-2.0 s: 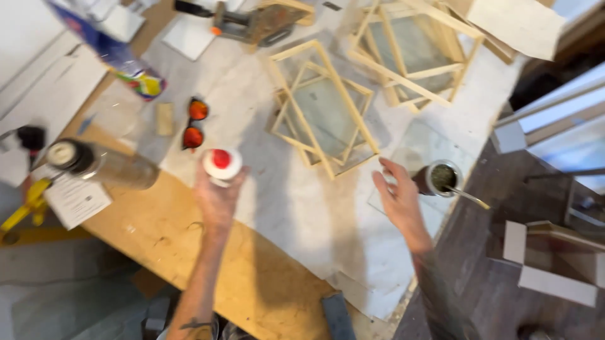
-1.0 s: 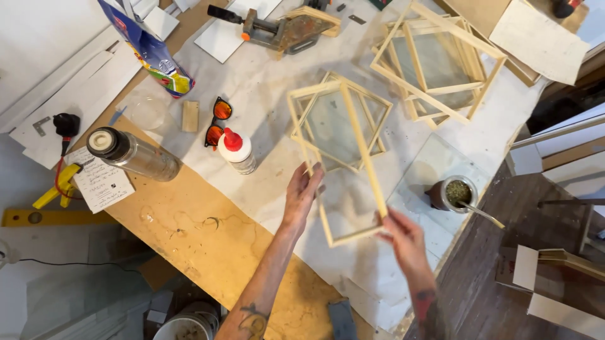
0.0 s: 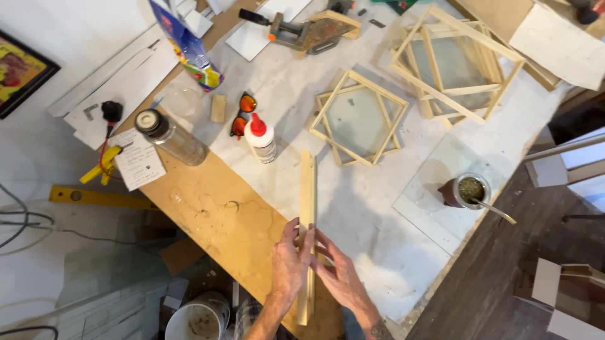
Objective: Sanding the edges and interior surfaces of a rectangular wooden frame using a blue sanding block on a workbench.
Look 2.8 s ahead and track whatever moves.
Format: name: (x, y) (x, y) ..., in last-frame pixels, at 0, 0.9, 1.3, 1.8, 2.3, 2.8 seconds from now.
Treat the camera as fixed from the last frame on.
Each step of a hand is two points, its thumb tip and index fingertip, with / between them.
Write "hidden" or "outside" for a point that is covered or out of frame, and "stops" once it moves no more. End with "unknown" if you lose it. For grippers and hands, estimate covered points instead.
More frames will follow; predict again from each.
long rectangular wooden frame: (306, 236) (258, 292) (262, 301) (273, 302) (283, 287) (281, 291)
long rectangular glass pane: (315, 236) (324, 210) (312, 194) (311, 177) stops
left hand: (312, 233)/(298, 219) (277, 321)/(269, 300) (278, 336)/(274, 316) outside/(281, 321) (250, 321)/(262, 309) (253, 315)/(264, 294)
right hand: (310, 260)/(313, 230) (345, 201)/(339, 193) (332, 186)/(325, 181) (325, 177)/(322, 169) (370, 257)/(369, 243) (383, 321)/(382, 301)

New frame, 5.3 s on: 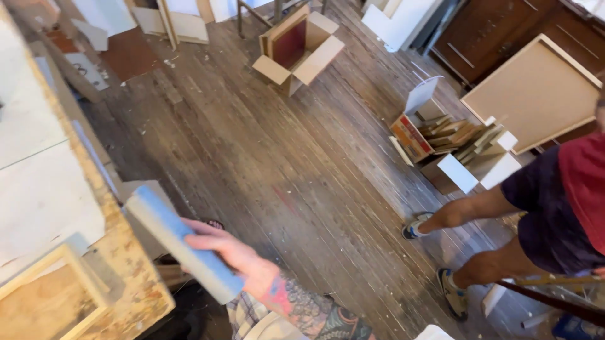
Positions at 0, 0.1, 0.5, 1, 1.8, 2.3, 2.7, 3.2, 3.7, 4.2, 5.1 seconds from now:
long rectangular wooden frame: (43, 302) (43, 302) outside outside outside outside outside outside outside outside outside
blue sanding block: (183, 244) (188, 242) (185, 244) (83, 310) (105, 301) (84, 325) (96, 324) (77, 309) (113, 306) (79, 306) (106, 311)
right hand: (186, 243)/(174, 221) (191, 237)/(181, 219) (184, 232)/(180, 221) (113, 320)/(80, 316) (134, 309)/(103, 305) (115, 332)/(82, 330) (127, 330)/(94, 329) (102, 318)/(76, 312) (141, 313)/(113, 311) (102, 314)/(78, 308) (124, 315)/(99, 308)

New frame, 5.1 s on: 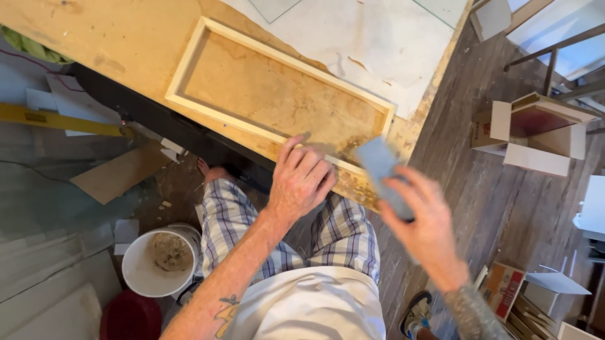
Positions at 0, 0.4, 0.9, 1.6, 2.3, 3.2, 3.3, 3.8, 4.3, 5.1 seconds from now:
blue sanding block: (386, 180) (395, 159) (365, 168) (374, 175) (378, 183) (377, 159) (379, 180) (384, 154) (395, 174) (394, 158)
right hand: (378, 191)/(382, 172) (384, 173)/(393, 152) (356, 191)/(361, 170) (368, 196)/(368, 179) (373, 207)/(372, 186) (365, 183)/(367, 162) (372, 204)/(371, 185) (376, 175)/(379, 156) (388, 195)/(390, 176) (388, 183)/(389, 165)

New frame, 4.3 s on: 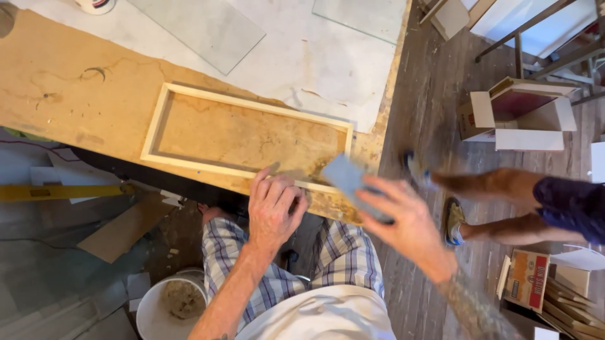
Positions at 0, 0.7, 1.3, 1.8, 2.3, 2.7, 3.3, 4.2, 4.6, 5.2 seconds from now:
long rectangular wooden frame: (249, 141) (246, 140) (246, 141) (255, 177) (300, 141) (311, 123) (312, 122) (317, 119) (317, 119) (311, 121)
blue sanding block: (359, 191) (355, 177) (402, 223) (454, 249) (448, 249) (438, 240) (424, 237) (421, 228) (426, 237) (405, 229)
left hand: (301, 188)/(297, 193) (299, 187)/(296, 192) (308, 195)/(300, 183) (386, 269)/(380, 242) (338, 267)/(345, 253) (281, 224)/(287, 214) (302, 160)/(284, 172) (339, 131)/(348, 135) outside (317, 214)/(332, 194)
right hand: (357, 211)/(354, 194) (355, 200)/(351, 184) (397, 242)/(400, 219) (445, 257)/(456, 233) (437, 255)/(452, 232) (429, 242)/(439, 221) (417, 241)/(426, 217) (419, 236)/(427, 213) (422, 244)/(432, 220) (398, 235)/(409, 210)

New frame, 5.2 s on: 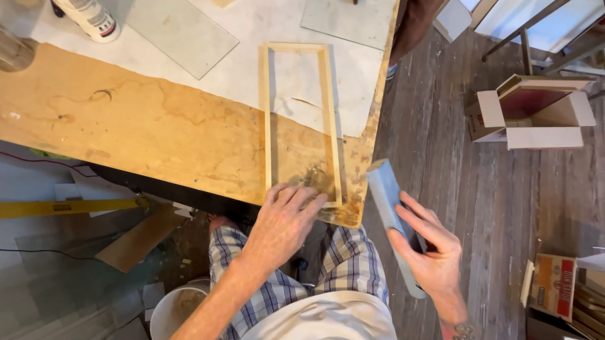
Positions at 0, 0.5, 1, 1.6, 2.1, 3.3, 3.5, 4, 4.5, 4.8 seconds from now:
long rectangular wooden frame: (302, 126) (296, 119) (293, 117) (291, 119) (289, 118) (297, 118) (298, 122) (297, 124) (290, 122) (286, 119)
blue sanding block: (395, 227) (369, 213) (330, 198) (341, 198) (322, 202) (321, 200) (333, 204) (337, 213) (334, 185) (330, 183)
left hand: (310, 216)/(323, 195) (306, 210)/(328, 200) (299, 204)/(302, 199) (296, 201)/(297, 197) (296, 201)/(296, 201) (297, 205)/(297, 203) (333, 191)/(331, 185) (377, 117)/(360, 139) (294, 204)/(295, 201) (293, 202)/(295, 199)
right hand: (389, 233)/(398, 208) (364, 220)/(368, 195) (333, 220)/(326, 202) (346, 218)/(338, 202) (324, 222)/(317, 205) (323, 226)/(318, 202) (332, 223)/(327, 206) (333, 224)/(328, 203) (334, 206)/(327, 186) (333, 203)/(326, 185)

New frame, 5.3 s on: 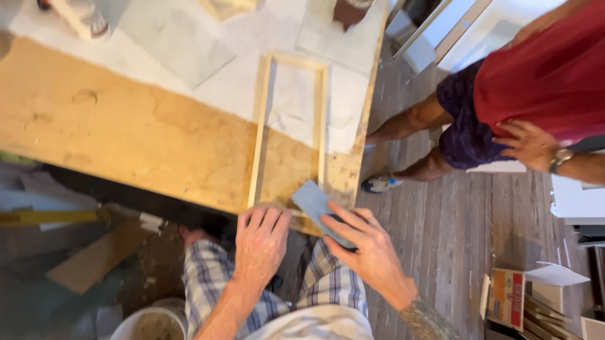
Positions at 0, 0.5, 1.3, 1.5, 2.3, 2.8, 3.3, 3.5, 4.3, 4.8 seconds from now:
blue sanding block: (323, 214) (313, 194) (321, 212) (308, 200) (327, 213) (313, 204) (336, 201) (323, 217) (326, 201) (336, 212)
right hand: (327, 237)/(323, 216) (314, 219)/(311, 198) (322, 240)/(316, 217) (310, 225)/(304, 203) (331, 234)/(324, 214) (314, 229)/(309, 205) (339, 221)/(332, 203) (326, 238)/(317, 221) (329, 220)/(322, 202) (339, 231)/(334, 215)

